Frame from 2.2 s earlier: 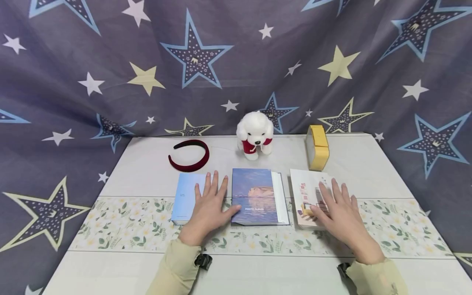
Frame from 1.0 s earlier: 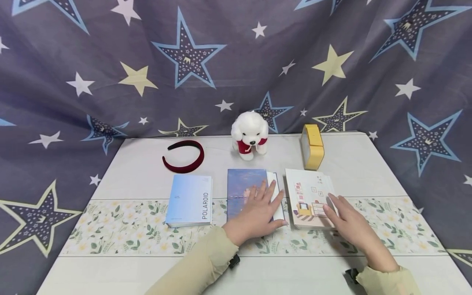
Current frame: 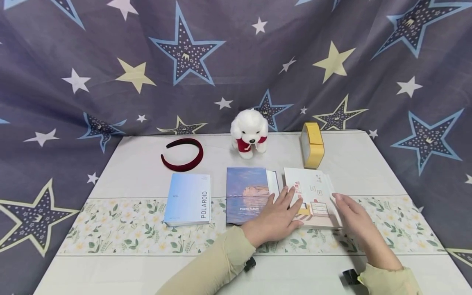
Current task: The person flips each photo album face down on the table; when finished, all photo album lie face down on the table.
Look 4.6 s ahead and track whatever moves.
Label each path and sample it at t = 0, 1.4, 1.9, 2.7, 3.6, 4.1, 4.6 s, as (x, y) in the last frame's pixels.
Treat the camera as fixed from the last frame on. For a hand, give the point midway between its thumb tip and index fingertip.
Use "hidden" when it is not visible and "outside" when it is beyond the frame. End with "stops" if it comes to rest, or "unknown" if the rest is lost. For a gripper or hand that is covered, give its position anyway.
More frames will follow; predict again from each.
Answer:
white illustrated photo album: (310, 197) (310, 197) (310, 197) (306, 193) (300, 192) (297, 192) (294, 192)
left hand: (297, 208) (294, 210) (298, 212) (301, 206) (299, 188) (293, 186) (285, 186)
right hand: (331, 193) (341, 189) (341, 187) (333, 186) (313, 191) (300, 196) (294, 201)

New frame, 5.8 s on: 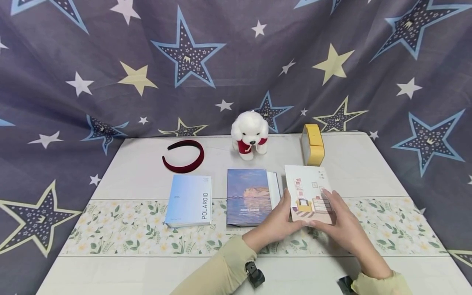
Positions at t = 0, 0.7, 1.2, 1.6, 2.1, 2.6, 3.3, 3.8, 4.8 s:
left hand: (290, 202) (292, 207) (293, 211) (294, 209) (276, 203) (254, 198) (248, 201) (246, 202) (243, 202)
right hand: (310, 204) (312, 206) (313, 207) (311, 207) (296, 202) (278, 200) (267, 193) (264, 194) (260, 195)

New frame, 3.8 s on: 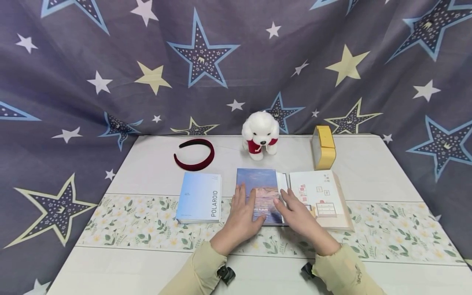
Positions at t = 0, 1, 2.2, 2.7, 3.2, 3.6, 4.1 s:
left hand: (255, 202) (252, 202) (249, 200) (247, 199) (246, 197) unknown
right hand: (273, 194) (269, 195) (275, 187) (281, 183) (284, 180) (290, 181) (285, 185)

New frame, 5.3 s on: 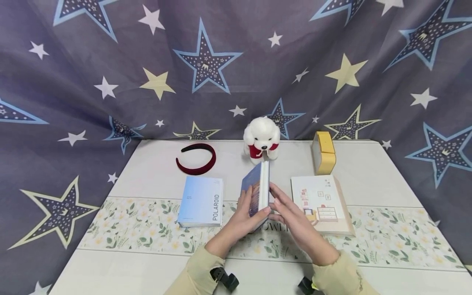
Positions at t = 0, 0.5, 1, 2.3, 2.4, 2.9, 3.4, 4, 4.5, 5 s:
right hand: (267, 190) (260, 191) (251, 201) (261, 204) (261, 204) (266, 206) (265, 210) stops

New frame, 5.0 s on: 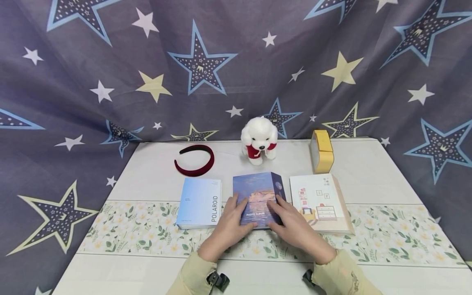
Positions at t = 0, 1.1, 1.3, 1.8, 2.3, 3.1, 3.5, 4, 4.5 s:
left hand: (246, 209) (199, 199) (196, 201) stops
right hand: (263, 210) (227, 212) (222, 212) (214, 214) (212, 214) (218, 209) (218, 207) (218, 205) (221, 204)

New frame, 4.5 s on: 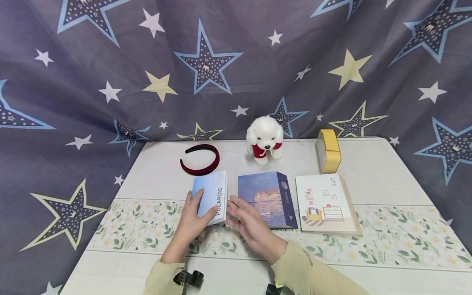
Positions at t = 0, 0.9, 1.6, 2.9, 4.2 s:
left hand: (205, 198) (206, 193) (206, 194) (187, 198) (199, 208)
right hand: (227, 203) (218, 202) (213, 207) (214, 211) (211, 215)

